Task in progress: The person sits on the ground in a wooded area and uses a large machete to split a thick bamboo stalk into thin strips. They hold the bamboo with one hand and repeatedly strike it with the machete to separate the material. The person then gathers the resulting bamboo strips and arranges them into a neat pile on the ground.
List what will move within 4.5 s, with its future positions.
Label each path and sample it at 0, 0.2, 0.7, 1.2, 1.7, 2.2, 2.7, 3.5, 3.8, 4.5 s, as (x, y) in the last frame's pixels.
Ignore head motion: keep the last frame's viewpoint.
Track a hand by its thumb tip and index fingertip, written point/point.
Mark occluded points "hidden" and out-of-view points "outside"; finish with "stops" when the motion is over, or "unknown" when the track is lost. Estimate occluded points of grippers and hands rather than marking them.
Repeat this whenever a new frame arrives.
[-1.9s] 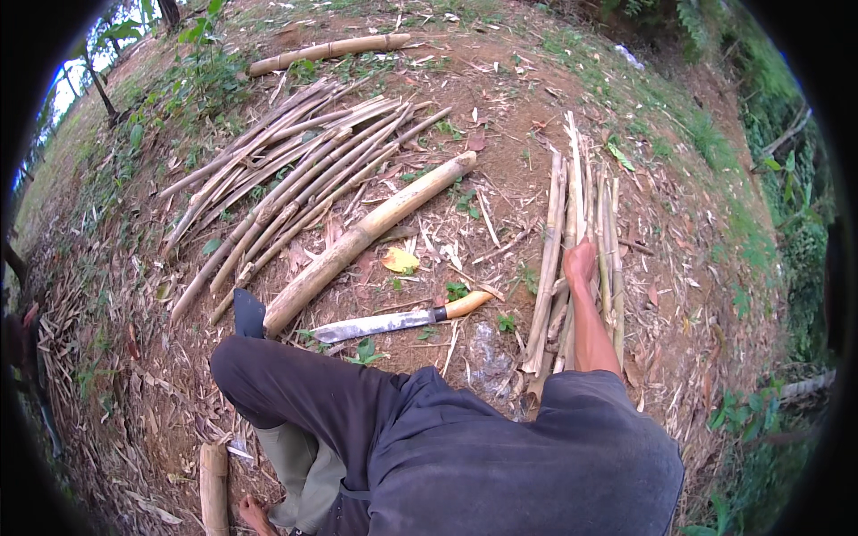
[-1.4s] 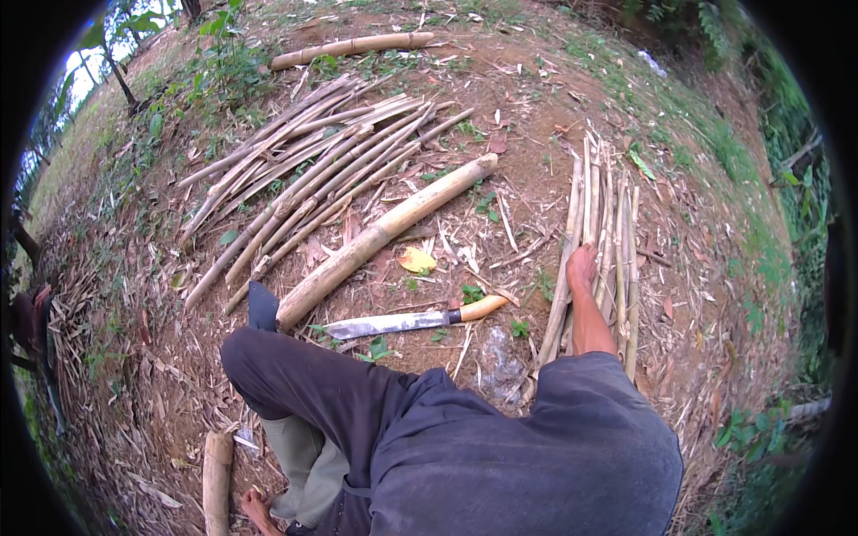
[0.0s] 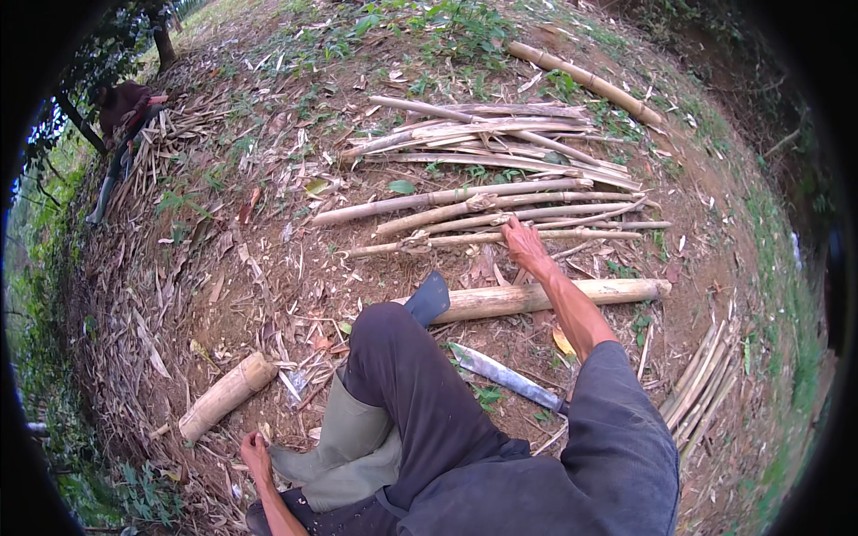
thin tan bamboo stick: (493, 237) (579, 217) (726, 399) (702, 424) hidden hidden hidden hidden hidden hidden
small bunch of knobby bamboo sticks: (523, 216) (523, 216) (523, 216) (523, 216) (523, 216) (523, 216) (524, 223) (623, 214) (742, 361) (695, 397)
left hand: (257, 433)/(258, 433) (250, 417)/(251, 417) (248, 390)/(247, 388) (238, 401)/(238, 400) (242, 404)/(241, 402) (246, 431)/(246, 430) (250, 444)/(248, 442) (241, 416)/(240, 414) (243, 407)/(242, 404) (240, 419)/(240, 417)
right hand: (511, 235)/(508, 233) (556, 219)/(553, 211) (718, 402)/(723, 399) (698, 420)/(696, 421) (699, 417)/(702, 417) (557, 232)/(554, 225) (553, 217)/(552, 213) (625, 247)/(638, 230) (730, 344)/(735, 349) (694, 385)/(696, 387)

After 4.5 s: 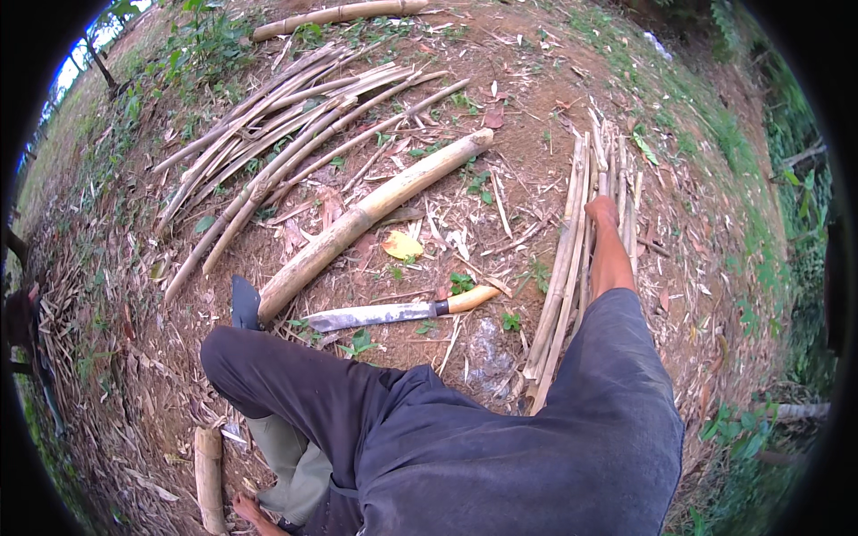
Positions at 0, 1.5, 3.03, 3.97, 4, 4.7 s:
small bunch of knobby bamboo sticks: (605, 214) (599, 233) hidden hidden hidden hidden
left hand: (237, 490)/(237, 488) (237, 488)/(238, 487) (238, 474)/(236, 472) stops
right hand: (592, 204)/(598, 205) (600, 207)/(600, 209) (551, 279)/(551, 282) (550, 276)/(550, 256) (551, 278)/(550, 257) (638, 253)/(645, 254)

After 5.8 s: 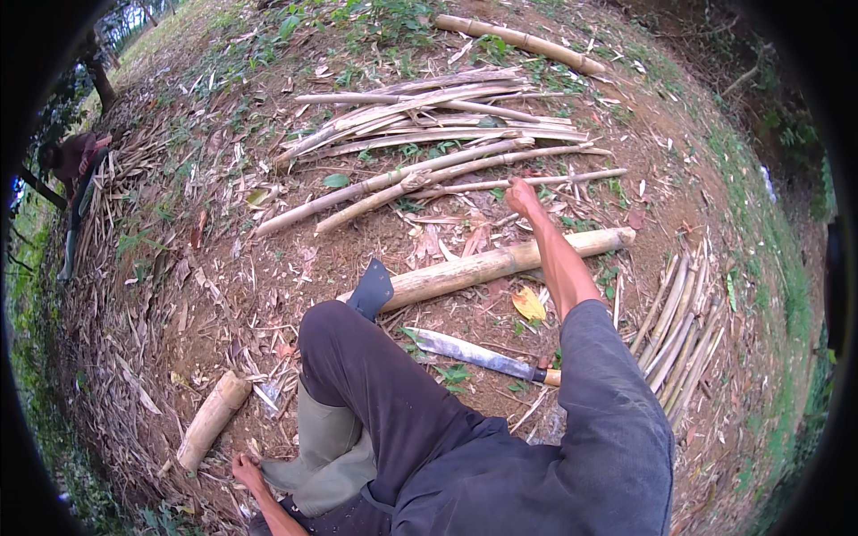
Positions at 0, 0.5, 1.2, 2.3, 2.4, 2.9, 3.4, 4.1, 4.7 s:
slender straight bamboo stick: (523, 182) (529, 195) (589, 236) hidden hidden hidden hidden hidden hidden
tapered yellowish bamboo stick with ragged node: (442, 174) (442, 174) (442, 174) (442, 174) (442, 174) (452, 178) (550, 226) (658, 419) hidden
left hand: (240, 452)/(243, 451) (243, 452)/(248, 453) (241, 413)/(243, 411) (247, 426)/(249, 423) (248, 429)/(250, 426) (259, 434)/(261, 433) (250, 417)/(252, 413) (245, 402)/(248, 402) (253, 418)/(255, 415)
right hand: (510, 192)/(512, 187) (497, 187)/(501, 193) (598, 231)/(599, 222) (650, 334)/(658, 323) (591, 277)/(595, 264) (383, 190)/(392, 196) (533, 243)/(527, 245) (636, 453)/(637, 455) (641, 322)/(639, 327)

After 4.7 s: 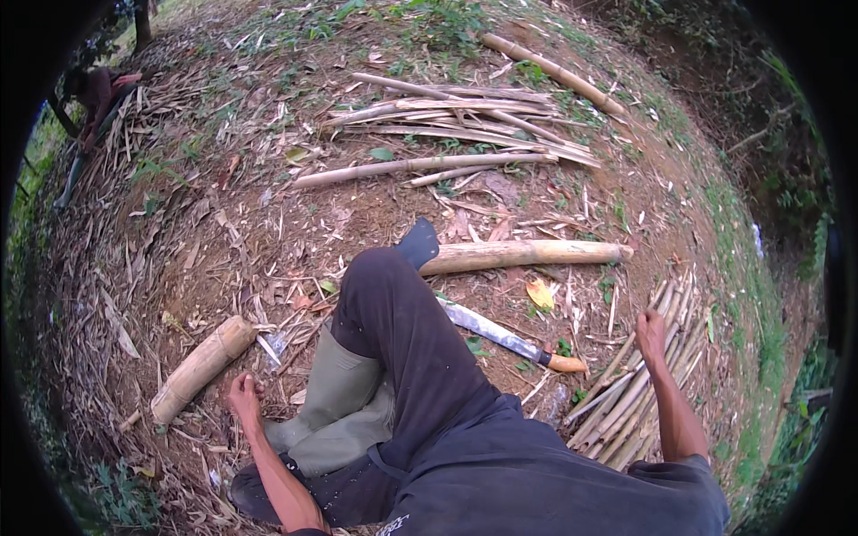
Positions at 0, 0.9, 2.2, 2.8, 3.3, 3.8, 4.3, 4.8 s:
long pale bamboo pole: (426, 163) (393, 145) (673, 385) (680, 341) hidden hidden hidden hidden
short pointed bamboo stick: (453, 173) (453, 173) (453, 173) (453, 173) (458, 175) (499, 143) (733, 184) (750, 346)
left hand: (245, 378)/(247, 376) (254, 385)/(255, 384) (238, 392)/(240, 394) (244, 404)/(248, 406) (244, 407)/(247, 408) (245, 386)/(249, 387) (239, 365)/(244, 364) (244, 365)/(247, 370)
right hand: (635, 312)/(632, 319) (425, 146)/(423, 135) (680, 346)/(679, 349) (686, 318)/(689, 317) (428, 182)/(426, 182) (466, 147)/(474, 135) (815, 195)/(808, 177) (737, 376)/(739, 371)

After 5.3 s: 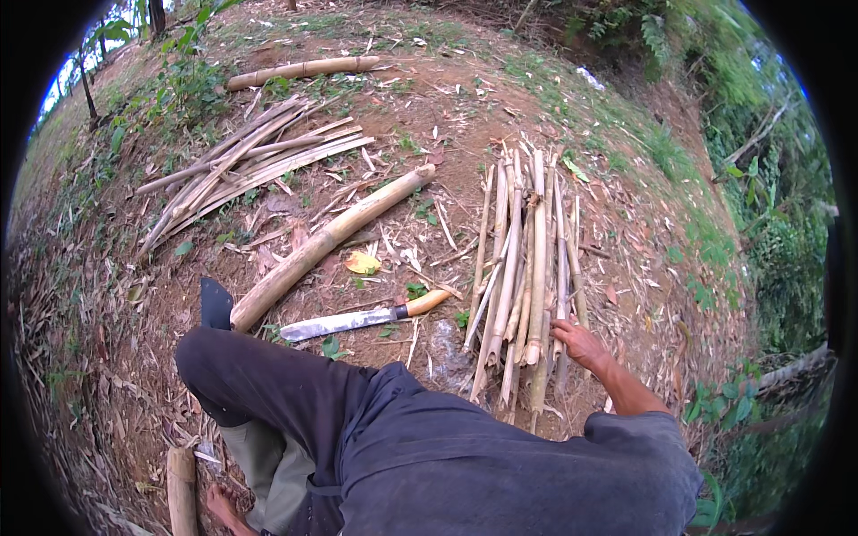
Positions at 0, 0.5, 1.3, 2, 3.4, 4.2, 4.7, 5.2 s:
crooked bamboo stick: (231, 159) (231, 159) (229, 159) (215, 249) (572, 215) (560, 243) hidden hidden
left hand: (210, 484)/(215, 486) (212, 493)/(210, 491) outside outside (187, 499)/(191, 496) (195, 509)/(196, 507) (206, 517)/(208, 513) (220, 502)/(223, 500)
right hand: (565, 335)/(550, 331) (439, 225)/(431, 221) (240, 203)/(242, 192) (211, 188)/(218, 189) (604, 201)/(607, 203) (581, 233)/(585, 236) (511, 181)/(516, 182) (194, 214)/(191, 212)

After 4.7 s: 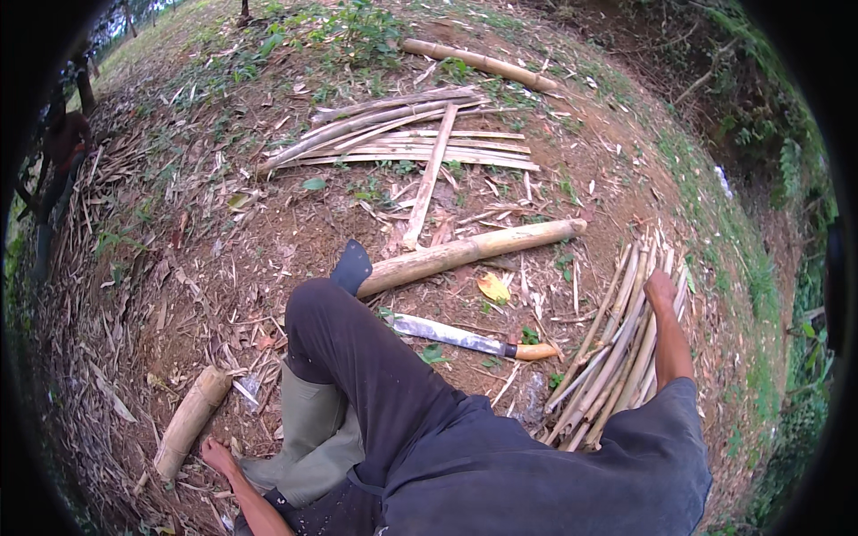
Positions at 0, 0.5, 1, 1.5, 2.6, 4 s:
thick grey-green bamboo pole: (351, 126) (351, 126) (352, 137) (292, 201) (172, 143) (657, 353)
long narrow bamboo strip: (395, 125) (395, 125) (395, 125) (321, 195) (328, 203) (328, 203)
left hand: (208, 437)/(211, 435) (236, 436)/(239, 435) (235, 411)/(239, 410) (221, 403)/(225, 402) (219, 411)/(221, 410) (218, 425)/(222, 427)
right hand: (649, 277)/(651, 279) (341, 159)/(337, 155) (281, 169)/(282, 170) (211, 279)/(214, 268) (187, 144)/(194, 141) (657, 339)/(668, 339)

